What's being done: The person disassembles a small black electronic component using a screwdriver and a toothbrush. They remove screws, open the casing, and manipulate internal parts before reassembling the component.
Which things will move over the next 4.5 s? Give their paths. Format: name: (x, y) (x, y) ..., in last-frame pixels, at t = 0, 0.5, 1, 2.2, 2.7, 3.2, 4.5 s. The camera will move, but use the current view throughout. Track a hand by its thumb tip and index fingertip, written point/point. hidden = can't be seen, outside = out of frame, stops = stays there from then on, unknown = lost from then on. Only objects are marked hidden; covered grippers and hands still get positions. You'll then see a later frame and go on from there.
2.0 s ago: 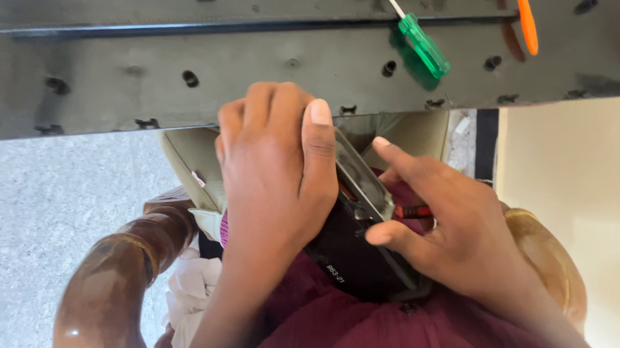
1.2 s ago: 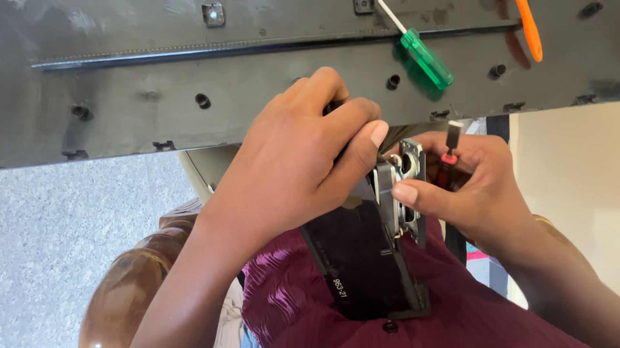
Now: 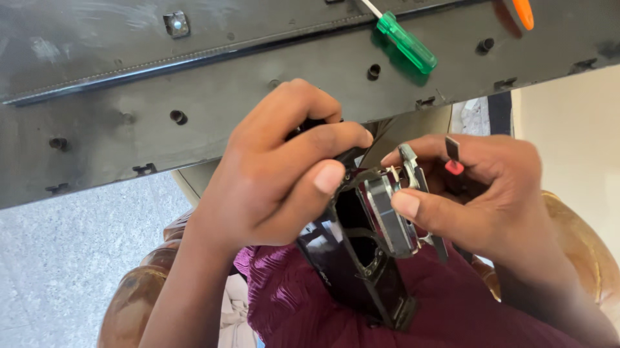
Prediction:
black plastic speaker housing: (344, 242) (343, 232) (345, 237) (325, 222) (323, 237) (309, 243) (276, 68)
metal speaker driver: (399, 208) (382, 213) (387, 214) (344, 174) (339, 186) (324, 187) (245, 39)
red and black pry tool: (454, 168) (435, 174) (445, 193) (384, 161) (381, 116) (330, 69) hidden
left hand: (341, 166)/(355, 138) (298, 171)/(330, 146) (331, 161)/(339, 144) (287, 142)/(296, 131) (287, 186)/(292, 164) (269, 176)/(268, 160) (238, 39)/(223, 21)
right hand: (397, 199)/(394, 165) (384, 219)/(381, 172) (390, 234)/(400, 191) (377, 133)/(361, 157) (369, 133)/(366, 105) (336, 107)/(334, 79) (328, 119)/(298, 28)

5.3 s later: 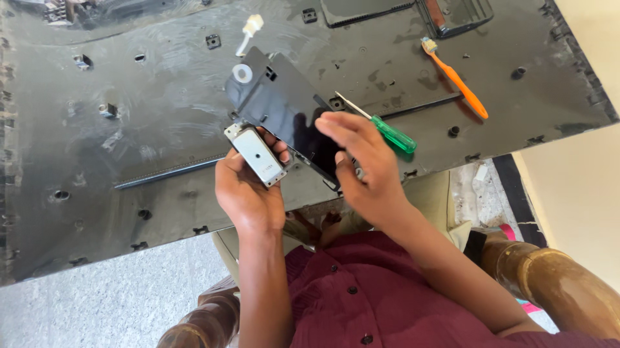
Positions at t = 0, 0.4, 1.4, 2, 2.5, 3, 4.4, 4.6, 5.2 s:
black plastic speaker housing: (289, 118) (285, 121) (260, 103) (257, 133) (243, 127) (249, 151) (280, 139) (277, 144) (282, 147)
metal speaker driver: (257, 155) (251, 160) (221, 114) (226, 125) (209, 152) (216, 176) (258, 147) (251, 149) (255, 157)
red and black pry tool: hidden (371, 159) (350, 147) (366, 152) (366, 152) (366, 152) (341, 161) (339, 147) (340, 157)
left hand: (235, 152)/(258, 131) (218, 155)/(246, 139) (235, 109)/(237, 121) (209, 113)/(208, 108) (183, 143)/(200, 130) (191, 166)/(213, 150) (247, 145)/(242, 131) (239, 153)/(242, 138) (246, 160)/(246, 145)
right hand: (340, 160)/(319, 123) (295, 193)/(317, 108) (344, 171)/(341, 147) (292, 177)/(268, 131) (285, 168)/(283, 131) (299, 169)/(298, 146) (341, 167)/(353, 155) (345, 153)/(355, 151) (320, 149)/(331, 117)

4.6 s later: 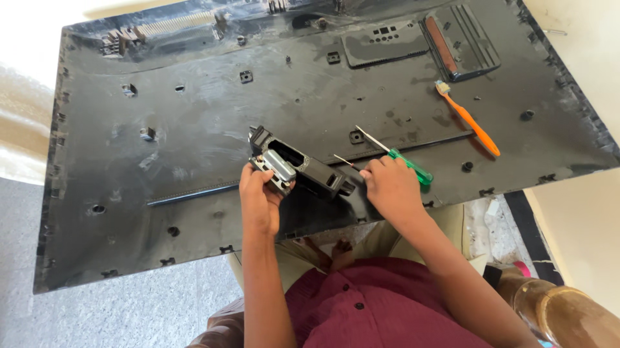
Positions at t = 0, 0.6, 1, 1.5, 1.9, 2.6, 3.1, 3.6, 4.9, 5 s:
black plastic speaker housing: (300, 164) (305, 167) (284, 168) (287, 164) (304, 128) (242, 126) (281, 149) (285, 152) (294, 149) (293, 149)
metal speaker driver: (276, 168) (280, 176) (266, 180) (253, 164) (254, 123) (208, 111) (247, 144) (260, 151) (282, 144) (280, 145)
red and black pry tool: (358, 169) (362, 176) (362, 176) (362, 176) (362, 176) (362, 176) (362, 176) (365, 173) (331, 170) (330, 171)
left hand: (266, 171)/(269, 158) (272, 178)/(273, 165) (282, 179)/(271, 172) (270, 162)/(260, 151) (275, 115)/(260, 100) (244, 109)/(197, 92) (239, 113)/(244, 132) (243, 123)/(259, 134) (267, 116)/(269, 145) (262, 119)/(261, 149)
right hand: (361, 176)/(371, 174) (340, 171)/(351, 142) (311, 199)/(302, 154) (301, 190)/(293, 156) (348, 123)/(298, 137) (416, 162)/(424, 148) (397, 171)/(409, 160) (363, 193)/(373, 182) (334, 187)/(333, 183) (332, 188)/(332, 183)

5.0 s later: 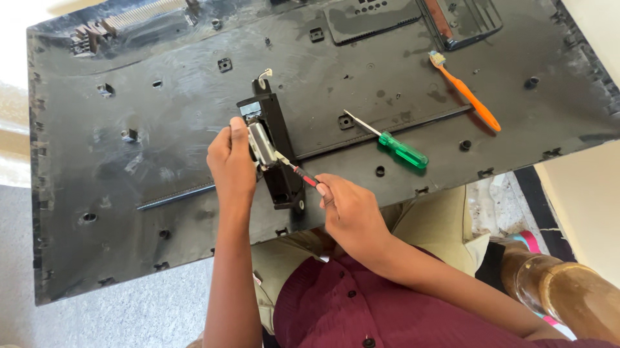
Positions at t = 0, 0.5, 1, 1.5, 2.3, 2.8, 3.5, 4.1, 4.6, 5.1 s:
black plastic speaker housing: (275, 147) (281, 142) (275, 143) (277, 139) (271, 154) (266, 137) (251, 159) (274, 212) (239, 259) (248, 307)
metal speaker driver: (260, 144) (248, 158) (245, 159) (250, 157) (265, 122) (272, 106) (282, 126) (282, 161) (290, 250) (326, 264)
red and black pry tool: (308, 179) (306, 176) (290, 185) (279, 173) (324, 151) (319, 165) (312, 189) stops
left hand: (236, 118)/(240, 150) (212, 135)/(241, 144) (207, 139)/(240, 144) (212, 138)/(246, 143) (260, 151)/(254, 138) (261, 151)/(254, 155) (211, 142)/(237, 141) (246, 137)/(282, 149) (294, 163)/(313, 206) (329, 216)/(366, 224)
right hand: (319, 188)/(319, 182) (321, 181)/(312, 175) (302, 198)/(299, 181) (286, 181)/(286, 168) (320, 152)/(322, 137) (298, 107)/(305, 101) (277, 109)/(275, 114) (260, 175)/(278, 138) (291, 295)/(274, 216) outside/(336, 291)

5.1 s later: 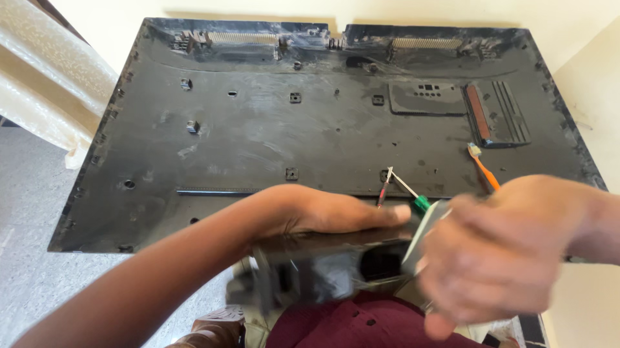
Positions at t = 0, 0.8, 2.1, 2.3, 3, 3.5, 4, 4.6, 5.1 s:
black plastic speaker housing: (325, 271) (384, 177) (379, 221) (378, 215) (396, 192) (406, 186) (405, 202) (400, 186) (396, 187)
metal speaker driver: (423, 237) (468, 174) (451, 207) (453, 212) (442, 196) (454, 194) (451, 202) (436, 201) (434, 198)
left hand: (415, 211)/(424, 238) (340, 134)/(348, 159) (322, 140)/(358, 145) (323, 151)/(367, 150) (404, 199)/(357, 149) (425, 226)/(418, 216) (436, 237)/(430, 231) (439, 237)/(425, 221) (411, 217)/(408, 211)
right hand: (430, 337)/(431, 257) (459, 170)/(485, 149) (479, 189)/(447, 161) (473, 202)/(449, 163) (479, 180)/(452, 172) (501, 164)/(461, 175) (476, 155)/(462, 177) (464, 159)/(458, 184) (468, 166)/(460, 187)

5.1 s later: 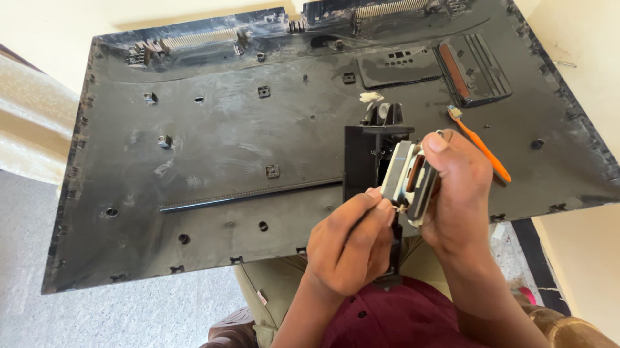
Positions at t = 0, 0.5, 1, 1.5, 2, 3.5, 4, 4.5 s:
black plastic speaker housing: (366, 176) (353, 174) (348, 205) (334, 210) (338, 223) (378, 214) (372, 213) (372, 225)
metal speaker driver: (409, 180) (377, 174) (376, 176) (369, 188) (370, 199) (412, 196) (418, 202) (404, 197)
left hand: (385, 206)/(380, 203) (352, 187)/(350, 188) (330, 186)/(330, 180) (125, 278)/(101, 276) (303, 195)/(327, 196) (363, 178)/(367, 167) (373, 194)/(364, 170) (350, 196)/(369, 178)
right hand: (439, 141)/(434, 164) (396, 151)/(378, 163) (390, 152)/(374, 163) (378, 160)/(364, 165) (378, 176)/(362, 171) (431, 170)/(408, 163) (432, 197)/(421, 149) (394, 219)/(411, 155)

